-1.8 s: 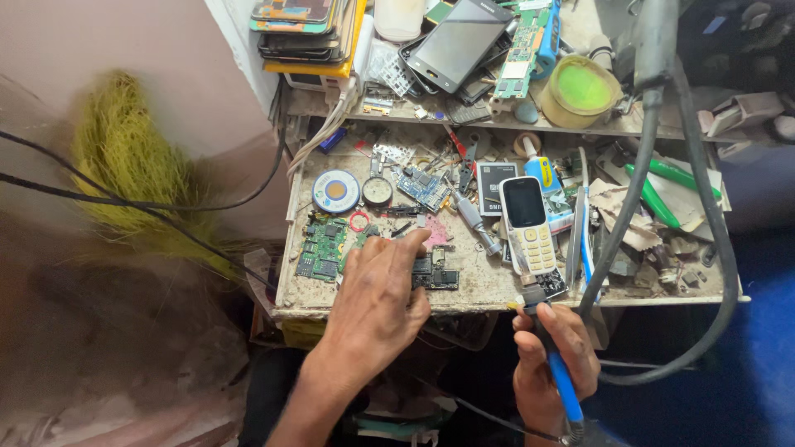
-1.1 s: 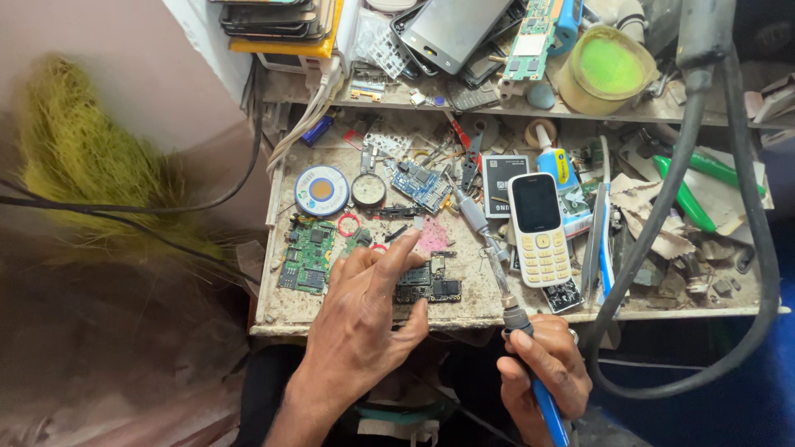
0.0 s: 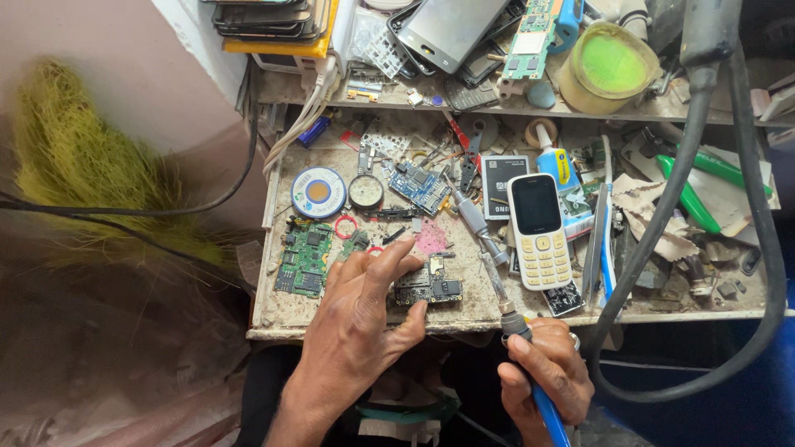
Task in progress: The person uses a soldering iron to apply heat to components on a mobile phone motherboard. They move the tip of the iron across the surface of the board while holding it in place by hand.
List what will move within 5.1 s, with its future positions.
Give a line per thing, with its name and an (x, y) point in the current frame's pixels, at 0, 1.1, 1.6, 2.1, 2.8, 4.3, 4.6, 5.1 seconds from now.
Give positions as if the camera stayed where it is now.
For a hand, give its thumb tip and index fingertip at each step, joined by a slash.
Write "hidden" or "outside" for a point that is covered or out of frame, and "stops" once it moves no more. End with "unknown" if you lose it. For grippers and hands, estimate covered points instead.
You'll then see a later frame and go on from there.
blue-handled soldering iron: (527, 361) (526, 360) (525, 360) (526, 359) (528, 362) (502, 350) stops
left hand: (422, 308)/(404, 233) (422, 310)/(400, 223) (420, 318)/(405, 228) (427, 320)/(405, 229) (408, 316)/(417, 261) (428, 301)/(410, 278) stops
right hand: (502, 375)/(513, 343) (499, 375)/(511, 342) (500, 371)/(512, 340) (500, 372)/(513, 339) (498, 364)/(513, 335) (483, 334)/(494, 320) stops

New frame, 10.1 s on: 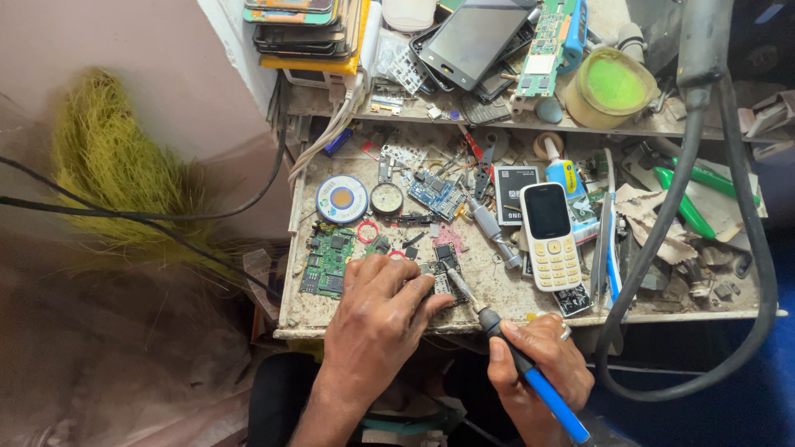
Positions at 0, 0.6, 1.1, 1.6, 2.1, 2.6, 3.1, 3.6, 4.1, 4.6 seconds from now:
blue-handled soldering iron: (514, 353) (511, 354) (511, 353) (525, 353) (534, 356) stops
left hand: (446, 301)/(431, 281) (446, 302)/(431, 282) (445, 301)/(430, 282) (446, 301)/(432, 280) (421, 284)/(416, 266) (418, 255)/(408, 248) (416, 242)/(406, 234) (432, 272)/(445, 255) (438, 269)/(435, 229) (439, 273)/(440, 232)
right hand: (493, 336)/(507, 326) (490, 336)/(504, 327) (489, 335)/(503, 326) (507, 336)/(521, 325) (515, 335)/(529, 324) (514, 331)/(527, 322) (514, 330)/(528, 321) (516, 329)/(530, 319) (511, 329)/(526, 320) (510, 329)/(523, 319)

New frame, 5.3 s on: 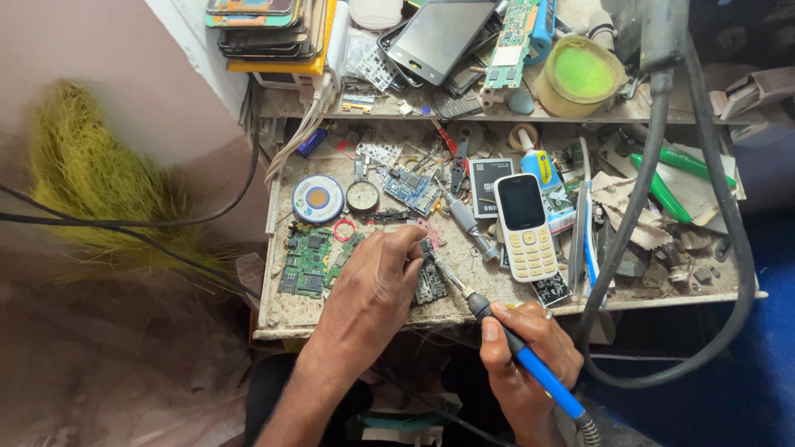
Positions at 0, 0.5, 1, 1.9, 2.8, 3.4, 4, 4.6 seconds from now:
left hand: (418, 263)/(417, 229) (419, 263)/(418, 228) (418, 260)/(416, 230) (415, 264)/(420, 231) (414, 258)/(408, 237) (419, 262)/(411, 243) stops

